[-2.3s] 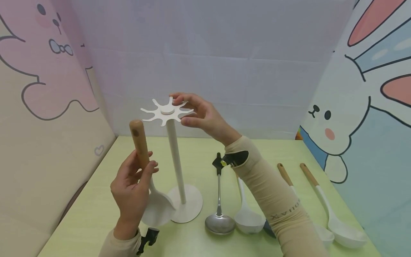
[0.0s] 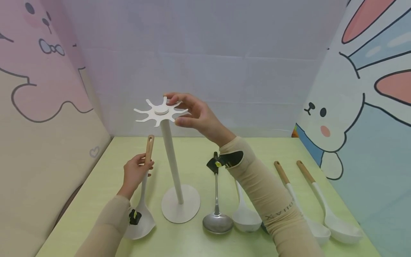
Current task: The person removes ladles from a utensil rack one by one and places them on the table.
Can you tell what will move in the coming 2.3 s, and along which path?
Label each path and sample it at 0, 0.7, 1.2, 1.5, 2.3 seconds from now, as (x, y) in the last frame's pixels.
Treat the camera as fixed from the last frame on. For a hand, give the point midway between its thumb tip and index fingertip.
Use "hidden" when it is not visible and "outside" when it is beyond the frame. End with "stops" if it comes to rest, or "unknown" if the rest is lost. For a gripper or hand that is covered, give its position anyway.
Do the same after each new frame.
left hand: (149, 158) (152, 162) (150, 165) (149, 168) (151, 172)

